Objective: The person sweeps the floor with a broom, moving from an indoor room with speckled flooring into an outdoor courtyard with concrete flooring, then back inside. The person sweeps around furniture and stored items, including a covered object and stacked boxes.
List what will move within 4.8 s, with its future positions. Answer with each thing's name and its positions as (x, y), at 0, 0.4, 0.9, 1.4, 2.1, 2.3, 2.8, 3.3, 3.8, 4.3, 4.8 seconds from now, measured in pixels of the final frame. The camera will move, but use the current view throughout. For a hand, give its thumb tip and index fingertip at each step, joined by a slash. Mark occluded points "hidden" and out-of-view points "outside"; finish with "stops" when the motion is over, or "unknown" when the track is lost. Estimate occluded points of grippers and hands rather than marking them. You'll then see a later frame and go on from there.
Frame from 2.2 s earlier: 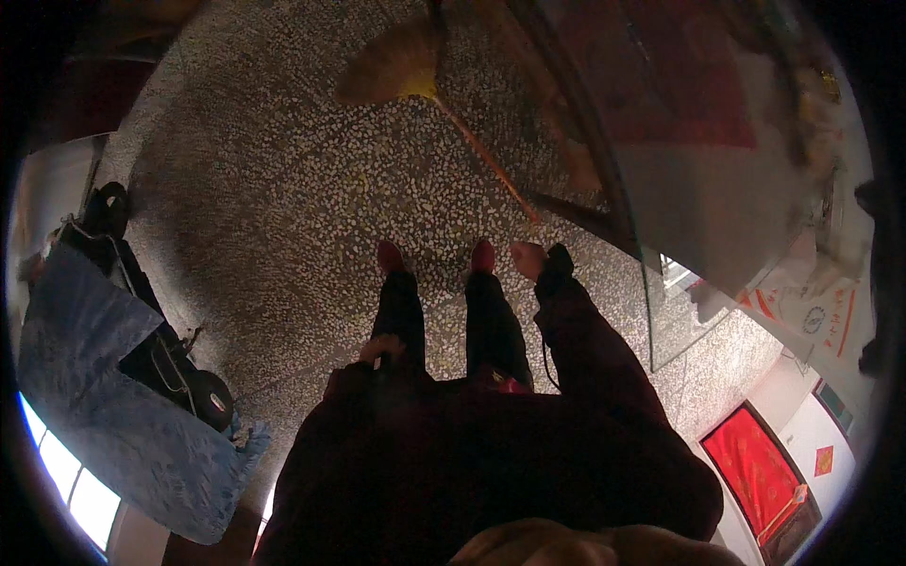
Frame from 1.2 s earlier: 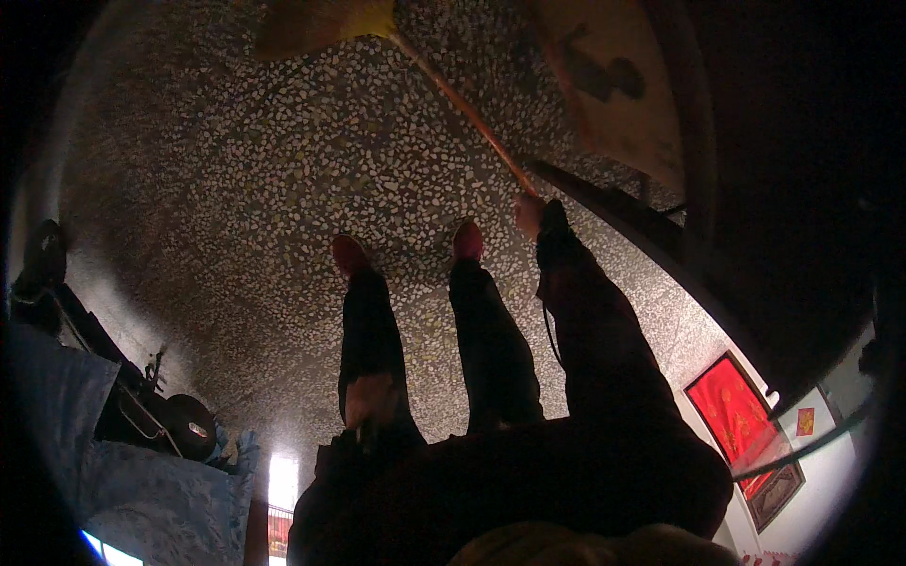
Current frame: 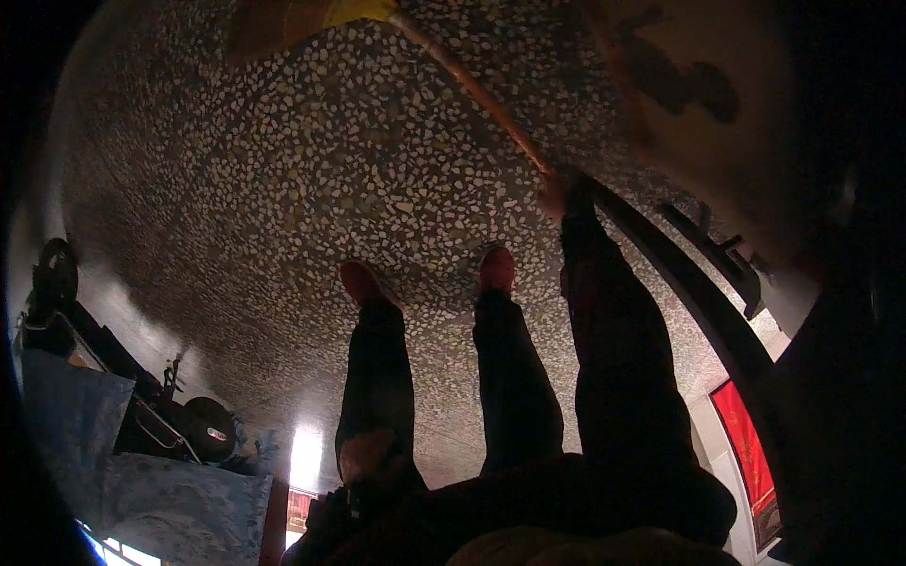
straw broom with orange handle: (411, 30) (411, 31) (378, 33) (312, 33) (404, 550) outside (527, 538) (591, 491) (577, 511) (477, 529) (449, 528)
left hand: (401, 455)/(391, 443) (397, 456)/(388, 438) (400, 456)/(392, 439) (393, 445)/(387, 436) (327, 437)/(325, 422) (300, 415)/(299, 398) (286, 408)/(282, 389) (408, 423)/(400, 407) (530, 423)/(525, 400) (587, 410)/(593, 393) (582, 454)/(586, 442)
right hand: (543, 189)/(544, 171) (532, 191)/(530, 175) (490, 230)/(494, 222) (465, 306)/(473, 266) (527, 469)/(528, 441) (518, 511)/(527, 485) (495, 522)/(506, 505) (520, 515)/(523, 510) (518, 525)/(515, 522) (474, 537)/(473, 535) (470, 543)/(464, 542)

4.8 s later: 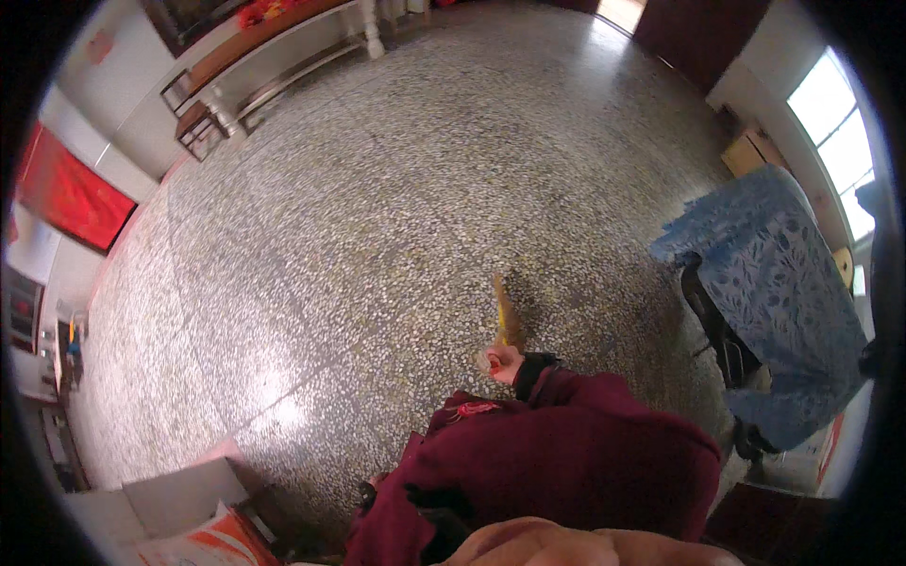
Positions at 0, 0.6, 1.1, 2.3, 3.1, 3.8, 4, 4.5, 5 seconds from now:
straw broom with orange handle: (505, 331) (526, 294) (592, 278) (631, 218) (679, 162) (707, 143) (719, 148) (740, 168) (763, 187)
left hand: (390, 470)/(387, 469) (362, 379)/(357, 379) (385, 311)/(381, 314) (492, 171)/(485, 173) (556, 145)/(553, 150) (612, 122)/(608, 122) (636, 116)/(631, 116) (659, 127)/(654, 129) (691, 136)/(688, 137)
right hand: (486, 361)/(495, 363) (541, 301)/(544, 309) (593, 289)/(590, 290) (635, 226)/(632, 224) (675, 176)/(674, 177) (704, 153)/(701, 154) (715, 158)/(713, 156) (734, 171)/(731, 169) (756, 183)/(754, 181)

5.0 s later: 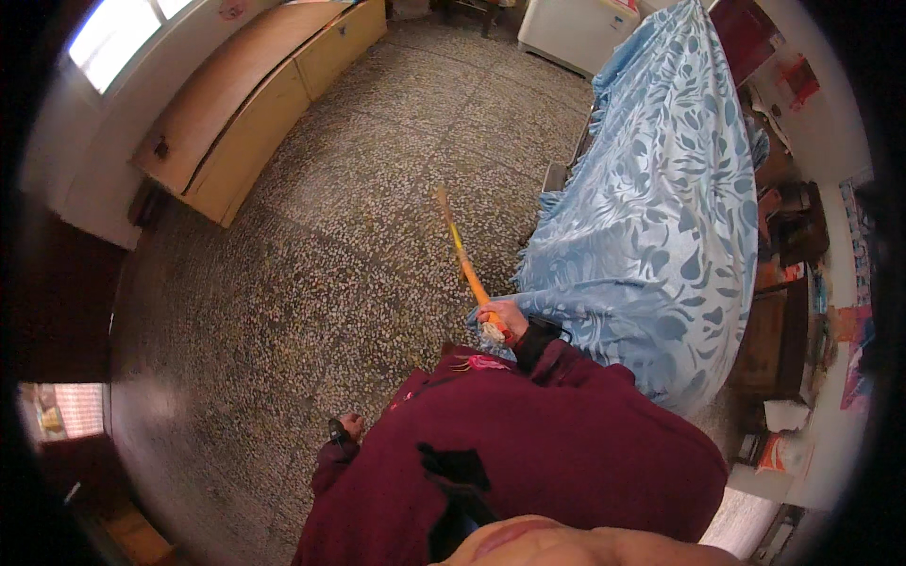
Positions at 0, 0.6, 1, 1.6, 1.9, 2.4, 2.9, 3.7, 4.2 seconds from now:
straw broom with orange handle: (466, 266) (479, 185) (484, 138) (517, 96) (530, 87) (534, 60) (553, 41) (580, 39) (487, 15)
left hand: (362, 417)/(359, 417) (348, 332)/(344, 334) (354, 255)/(353, 258) (368, 187)/(366, 191) (391, 149)/(388, 155) (415, 118)/(411, 123) (433, 80)/(429, 83) (449, 68)/(446, 74) (444, 56)/(442, 62)
right hand: (485, 304)/(481, 311) (495, 215)/(494, 219) (504, 163)/(503, 167) (523, 119)/(518, 124) (537, 100)/(536, 103) (546, 76)/(544, 78) (558, 51)/(555, 53) (578, 46)/(578, 48) (506, 24)/(507, 26)

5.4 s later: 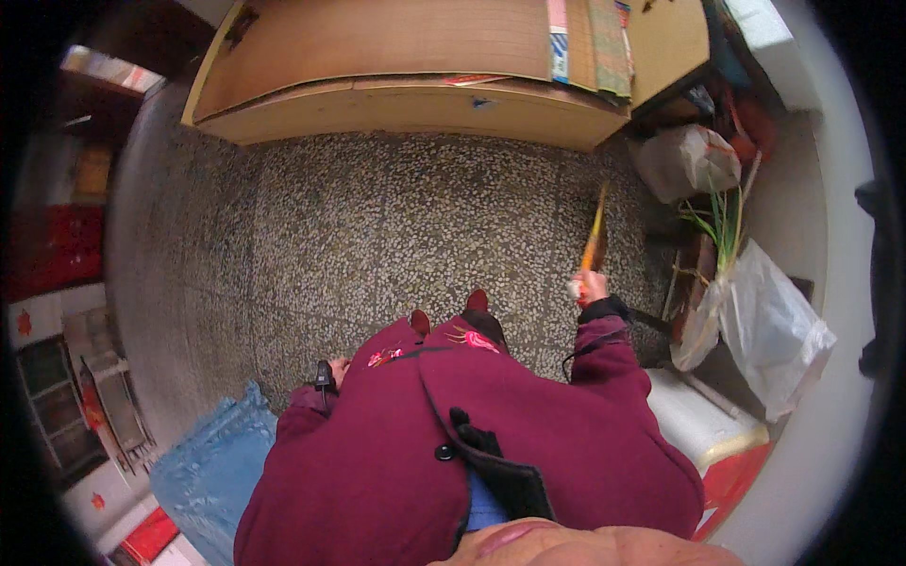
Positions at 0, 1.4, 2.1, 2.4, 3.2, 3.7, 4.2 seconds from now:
straw broom with orange handle: (590, 250) (283, 211) (181, 196) (194, 195) (126, 190) (127, 178) (131, 178)
left hand: (353, 364)/(351, 363) (310, 372)/(316, 376) (267, 343)/(270, 349) (214, 325)/(218, 331) (189, 303)/(192, 307) (165, 289)/(166, 291) (157, 275)/(159, 276)
right hand: (580, 273)/(578, 274) (290, 220)/(295, 218) (199, 184)/(198, 185) (194, 183)/(197, 184) (134, 176)/(131, 178) (128, 172)/(130, 170) (130, 165)/(130, 164)

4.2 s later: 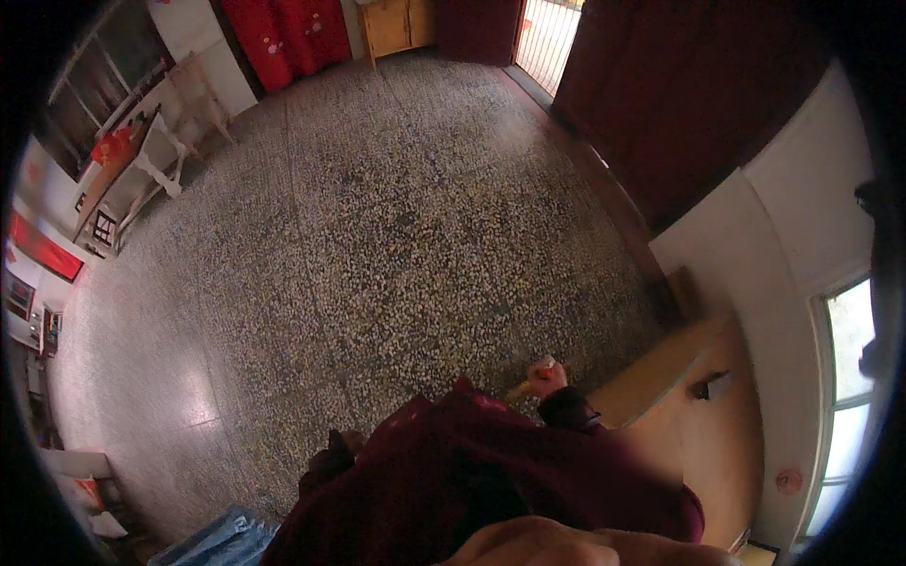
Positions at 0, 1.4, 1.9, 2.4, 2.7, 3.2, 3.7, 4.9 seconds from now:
straw broom with orange handle: (527, 386) (529, 191) (517, 95) (528, 74) (548, 88) (533, 51) (521, 19) (552, 26)
bamboo slat door curtain: (546, 40) (546, 40) (546, 40) (546, 40) (546, 40) (546, 40) (546, 40) (608, 35)
left hand: (366, 445)/(362, 439) (375, 236)/(371, 242) (397, 181)/(391, 190) (425, 113)/(422, 120) (423, 117)/(419, 123) (444, 91)/(440, 97) (463, 54)/(461, 59) (488, 46)/(484, 49)
right hand: (546, 359)/(552, 367) (549, 178)/(550, 184) (536, 110)/(538, 114) (543, 84)/(544, 83) (552, 91)/(551, 90) (543, 60)/(543, 59) (532, 30)/(534, 30) (555, 33)/(555, 33)

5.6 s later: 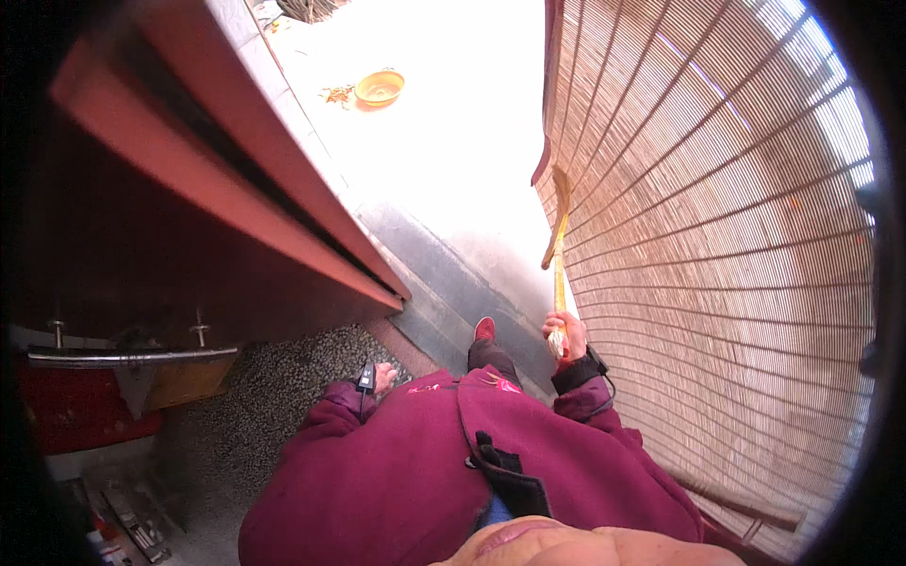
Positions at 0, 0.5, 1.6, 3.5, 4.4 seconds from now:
straw broom with orange handle: (559, 260) (585, 243) (614, 264) (624, 276) (596, 247)
bamboo slat door curtain: (694, 255) (695, 182) (699, 204) (679, 199) (676, 190)
left hand: (396, 372)/(393, 375) (515, 230)/(514, 220) (505, 180)/(514, 168) (631, 178)/(634, 177) (648, 166)/(660, 150)
right hand: (559, 313)/(558, 314) (612, 305)/(612, 306) (601, 313)/(601, 317) (585, 304)/(582, 307) (592, 308)/(588, 308)

